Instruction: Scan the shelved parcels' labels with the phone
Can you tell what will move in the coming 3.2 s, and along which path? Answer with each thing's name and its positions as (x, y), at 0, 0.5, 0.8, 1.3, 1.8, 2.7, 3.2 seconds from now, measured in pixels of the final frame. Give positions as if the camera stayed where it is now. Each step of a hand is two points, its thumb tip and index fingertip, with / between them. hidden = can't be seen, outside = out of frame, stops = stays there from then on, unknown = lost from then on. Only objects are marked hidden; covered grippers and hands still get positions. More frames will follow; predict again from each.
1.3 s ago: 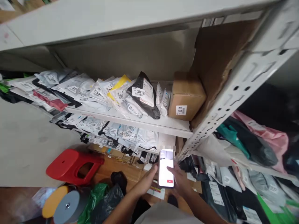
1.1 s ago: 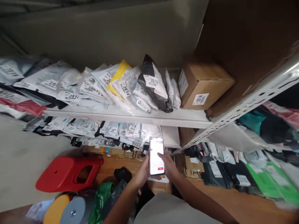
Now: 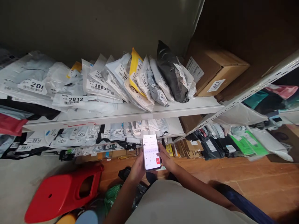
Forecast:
smartphone: (151, 151) (151, 153) (151, 154) (151, 154) (153, 154) (192, 153) (211, 152)
left hand: (143, 150)/(149, 145) (146, 155)/(147, 146) (147, 160)/(147, 146) (145, 164)/(148, 147) (147, 171)/(148, 148) (156, 140)/(150, 137) (159, 129)/(159, 125)
right hand: (157, 154)/(153, 145) (155, 156)/(153, 144) (151, 162)/(152, 146) (157, 162)/(153, 146) (156, 155)/(153, 146) unknown

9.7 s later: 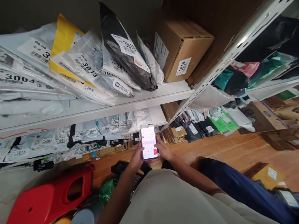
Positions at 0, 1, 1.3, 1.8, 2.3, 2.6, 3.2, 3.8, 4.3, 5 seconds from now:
smartphone: (149, 142) (153, 143) (162, 147) (183, 152) (166, 140) (161, 136) (158, 135) (159, 134) (162, 140) (161, 140)
left hand: (145, 147)/(143, 137) (147, 156)/(148, 138) (158, 158)/(157, 143) (163, 154)/(162, 153) (149, 136)/(144, 135) (149, 135)/(148, 132) (146, 139)/(145, 137) (148, 136)/(146, 134) (152, 138)/(148, 135) (153, 137)/(150, 135)
right hand: (154, 146)/(151, 136) (156, 143)/(155, 137) (167, 155)/(162, 141) (185, 145)/(179, 149) unknown

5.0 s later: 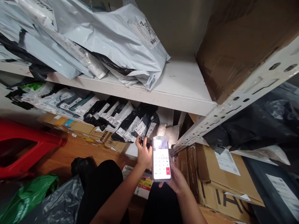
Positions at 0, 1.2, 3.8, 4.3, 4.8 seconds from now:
smartphone: (161, 159) (166, 170) (156, 146) (156, 148) (156, 149)
left hand: (150, 146)/(146, 137) (149, 134)/(147, 128) unknown
right hand: (170, 163)/(164, 151) (176, 174)/(169, 160) (157, 157)/(158, 140) (157, 163)/(160, 141) (155, 164)/(160, 142)

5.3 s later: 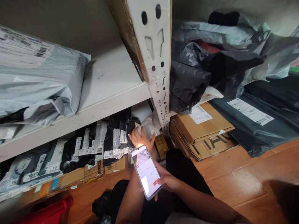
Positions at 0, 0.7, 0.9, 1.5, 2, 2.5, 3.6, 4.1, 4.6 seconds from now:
smartphone: (147, 171) (152, 153) (150, 149) (151, 144) (153, 145) (153, 145) (155, 170) (159, 159) (152, 144)
left hand: (154, 135)/(146, 127) (139, 138)/(139, 134) (137, 139)/(137, 134) (138, 139)/(137, 135) stops
right hand: (158, 185)/(145, 159) (158, 162)/(152, 146) (156, 156)/(150, 142) (156, 150)/(150, 138) (159, 151)/(153, 138) (160, 151)/(154, 137) (166, 184)/(153, 157) (168, 173)/(158, 151) (157, 150)/(152, 137)

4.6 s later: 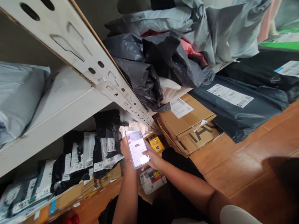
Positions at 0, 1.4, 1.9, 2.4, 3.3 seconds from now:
smartphone: (137, 148) (139, 145) (141, 145) (138, 163) (139, 184)
left hand: (132, 139)/(132, 141) (134, 139)/(131, 139) (133, 140)/(132, 137) (133, 140)/(133, 136) (147, 133)/(137, 129)
right hand: (142, 154)/(138, 140) (145, 155)/(139, 137) (147, 157)/(141, 137) (149, 174)/(136, 154) (156, 187)/(136, 176)

